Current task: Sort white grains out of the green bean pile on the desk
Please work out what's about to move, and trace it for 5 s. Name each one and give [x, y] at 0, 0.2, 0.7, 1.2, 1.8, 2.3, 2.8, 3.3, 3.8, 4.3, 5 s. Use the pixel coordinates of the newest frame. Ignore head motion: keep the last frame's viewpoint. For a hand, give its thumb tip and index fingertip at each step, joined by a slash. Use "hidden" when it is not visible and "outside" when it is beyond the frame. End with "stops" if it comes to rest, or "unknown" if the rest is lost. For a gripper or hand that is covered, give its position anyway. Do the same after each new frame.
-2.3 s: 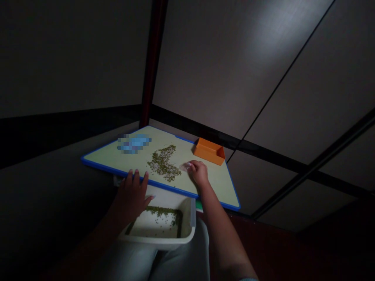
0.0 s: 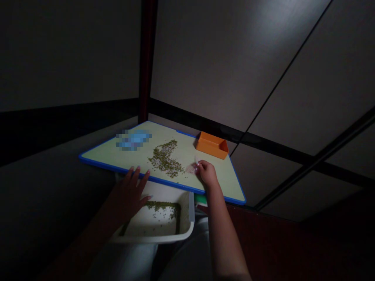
small translucent pink plastic scraper: [192, 169] [191, 168] [189, 170] [189, 172] [182, 176] [181, 177] [191, 168] [190, 168] [190, 169] [186, 172] [187, 173]
right hand: [197, 164]/[195, 167] [196, 164]/[193, 166] [195, 165]/[192, 168] [194, 168]/[192, 170] [187, 172]/[185, 176] [186, 173]/[184, 177] [196, 164]/[194, 166] [195, 166]/[193, 166] [195, 166]/[192, 167] [191, 166]/[188, 169] [192, 169]/[190, 173]

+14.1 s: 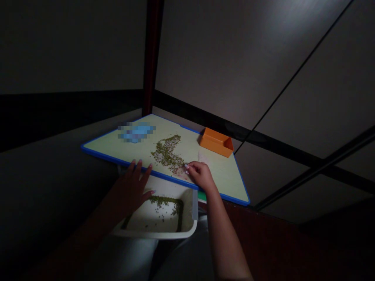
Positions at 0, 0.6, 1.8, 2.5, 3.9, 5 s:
small translucent pink plastic scraper: [182, 171] [184, 169] [189, 168] [185, 172] [191, 167] [187, 170]
right hand: [186, 167]/[185, 171] [188, 165]/[187, 168] [193, 164]/[191, 168] [190, 169]/[189, 172] [196, 163]/[195, 166] [192, 166]/[191, 169]

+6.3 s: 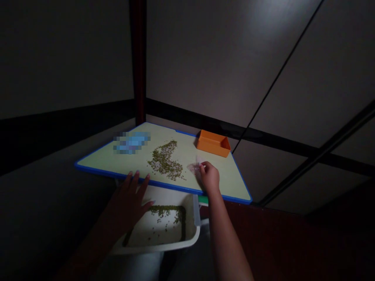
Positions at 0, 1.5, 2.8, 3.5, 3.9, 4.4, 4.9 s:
small translucent pink plastic scraper: [194, 168] [190, 169] [190, 169] [193, 172] [193, 174] stops
left hand: [148, 198]/[148, 178] [152, 203]/[156, 178] [152, 202]/[155, 187] [152, 202]/[154, 189] [149, 199]/[150, 182] stops
right hand: [200, 165]/[198, 167] [195, 166]/[194, 168] [195, 166]/[194, 168] [198, 167]/[196, 171] [197, 170]/[195, 173] stops

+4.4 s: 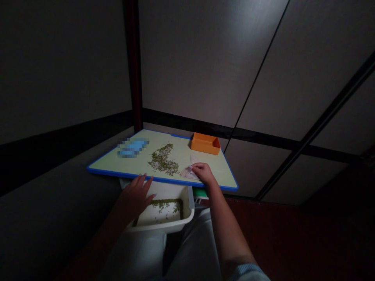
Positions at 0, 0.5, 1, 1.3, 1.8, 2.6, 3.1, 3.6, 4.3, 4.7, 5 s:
right hand: [190, 168]/[190, 171] [192, 167]/[191, 170] [189, 169]/[189, 172] [187, 169]/[188, 173] [189, 170]/[189, 172] [194, 165]/[196, 170] [194, 166]/[197, 170] [191, 165]/[194, 170] [188, 168]/[192, 172] [191, 166]/[195, 170] [195, 164]/[198, 169]

